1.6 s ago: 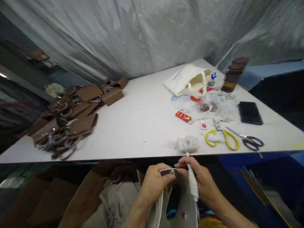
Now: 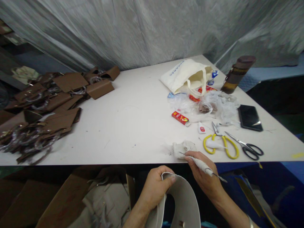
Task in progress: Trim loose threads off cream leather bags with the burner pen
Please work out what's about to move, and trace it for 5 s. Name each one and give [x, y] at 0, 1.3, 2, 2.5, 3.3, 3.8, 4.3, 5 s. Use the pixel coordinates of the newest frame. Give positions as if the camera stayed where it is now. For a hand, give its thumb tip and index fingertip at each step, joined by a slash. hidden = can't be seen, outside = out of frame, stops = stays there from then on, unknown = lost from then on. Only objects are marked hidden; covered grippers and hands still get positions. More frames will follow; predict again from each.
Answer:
white burner pen: [202, 165] [203, 172] [212, 167] [201, 165] [201, 171] [200, 192] [199, 200] [189, 215]
cream leather bag: [176, 203] [183, 210] [176, 205] [170, 204] [171, 206] [172, 206] [177, 212] outside
left hand: [174, 179]/[174, 178] [178, 186]/[178, 186] [171, 179]/[172, 180] [170, 176]/[168, 176] [171, 175]/[168, 173] [169, 171]/[166, 171] [171, 177]/[169, 178] [174, 199]/[172, 184]
right hand: [187, 159]/[185, 157] [188, 171]/[189, 183] [194, 157]/[190, 157] [187, 157]/[185, 158] [183, 169]/[181, 177] [176, 183]/[173, 182] [185, 184]/[178, 178] [174, 207]/[176, 204]

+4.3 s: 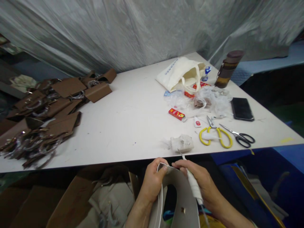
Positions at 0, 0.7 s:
white burner pen: [194, 184] [186, 198]
cream leather bag: [175, 196] [183, 226]
left hand: [169, 167]/[167, 169] [172, 186]/[170, 174]
right hand: [181, 172]/[175, 167] [173, 192]/[174, 190]

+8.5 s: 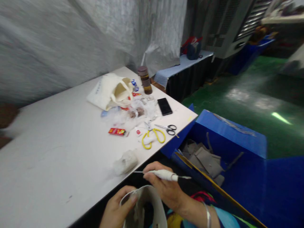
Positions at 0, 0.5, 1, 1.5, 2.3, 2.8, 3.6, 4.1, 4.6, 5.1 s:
white burner pen: [164, 175] [146, 172] [134, 173] [130, 174] [140, 166] [135, 167] [135, 172] [129, 180] [131, 172] [126, 169]
cream leather bag: [146, 209] [134, 213] [126, 215] [125, 217] [135, 220] [135, 221] [120, 224] [117, 225] outside [120, 226]
left hand: [140, 193]/[136, 200] [127, 195]/[127, 197] [120, 195]/[120, 198] [120, 195]/[119, 199] [128, 198]/[129, 198] [129, 200]/[131, 200] [112, 194]/[115, 197] [108, 195]/[112, 194] [106, 197]/[113, 194] [111, 196]/[115, 196]
right hand: [146, 173]/[144, 177] [129, 175]/[128, 176] [119, 177]/[121, 177] [117, 176]/[119, 176] [126, 175]/[133, 186] [123, 178]/[131, 187] [120, 173]/[119, 176] [115, 180]/[117, 181] [116, 180]/[121, 188] [112, 179]/[120, 190]

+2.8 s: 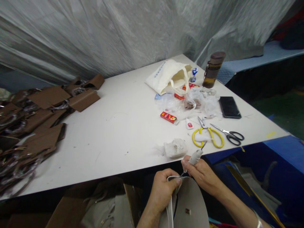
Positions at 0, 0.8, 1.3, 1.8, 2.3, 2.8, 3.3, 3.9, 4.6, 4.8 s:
white burner pen: [195, 157] [197, 162] [187, 166] [192, 160] [187, 154] [197, 176] outside outside outside outside
cream leather bag: [186, 204] [172, 196] [168, 195] [168, 198] [173, 199] [177, 208] outside outside outside outside
left hand: [181, 182]/[181, 183] [168, 168]/[165, 171] [163, 166]/[162, 167] [164, 167]/[164, 167] [168, 169]/[166, 170] [169, 173]/[167, 175] [143, 191]/[141, 188] outside/[84, 222] outside/[94, 227] outside
right hand: [183, 161]/[186, 173] [180, 155]/[177, 157] [174, 158]/[173, 159] [177, 159]/[176, 168] [173, 157]/[176, 169] [177, 176]/[175, 179] [198, 196]/[188, 190] outside outside outside

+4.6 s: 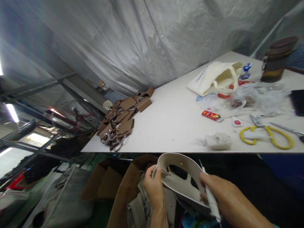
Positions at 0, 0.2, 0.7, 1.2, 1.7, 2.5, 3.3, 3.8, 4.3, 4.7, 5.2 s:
white burner pen: [212, 199] [214, 202] [220, 195] [230, 209] [233, 202] [231, 199] [229, 200] [222, 209] [216, 179] [245, 167] [247, 150]
cream leather bag: [181, 181] [183, 183] [184, 185] [188, 200] [190, 197] [189, 196] [193, 202] [186, 206] [195, 195] [181, 179] [222, 181]
left hand: [160, 167]/[158, 167] [161, 168]/[159, 168] [159, 177]/[156, 177] [158, 191]/[156, 193] [159, 192]/[158, 197] [157, 193]/[158, 198] [167, 201]/[165, 195] [163, 193]/[162, 179] [202, 176]/[209, 172] [182, 153]/[180, 155] [217, 166]/[219, 169]
right hand: [206, 193]/[204, 193] [206, 192]/[206, 194] [213, 194]/[212, 191] [218, 205]/[219, 203] [220, 199]/[224, 196] [217, 192]/[219, 191] [215, 193]/[218, 192] [204, 195]/[208, 198] [203, 168]/[207, 172] [224, 153]/[217, 147] [226, 144]/[224, 145]

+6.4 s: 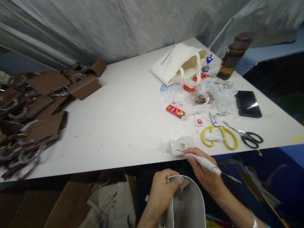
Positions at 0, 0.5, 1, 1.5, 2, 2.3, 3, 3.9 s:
white burner pen: [207, 165] [211, 162] [202, 161] [224, 168] [199, 169] [194, 172] [199, 161] [210, 214]
cream leather bag: [185, 203] [190, 207] [194, 211] [183, 200] [175, 199] [175, 201] [179, 203] [182, 215]
left hand: [182, 182]/[182, 181] [186, 185]/[187, 186] [189, 188]/[191, 190] [179, 178]/[177, 181] [170, 174]/[169, 176] [170, 175]/[168, 177] [175, 177]/[174, 178] [177, 181]/[175, 183]
right hand: [187, 156]/[185, 156] [194, 162]/[194, 175] [189, 166]/[194, 177] [196, 159]/[192, 162] [182, 157]/[181, 157] [179, 159]/[179, 159] [182, 163]/[186, 174] [184, 198]/[187, 202]

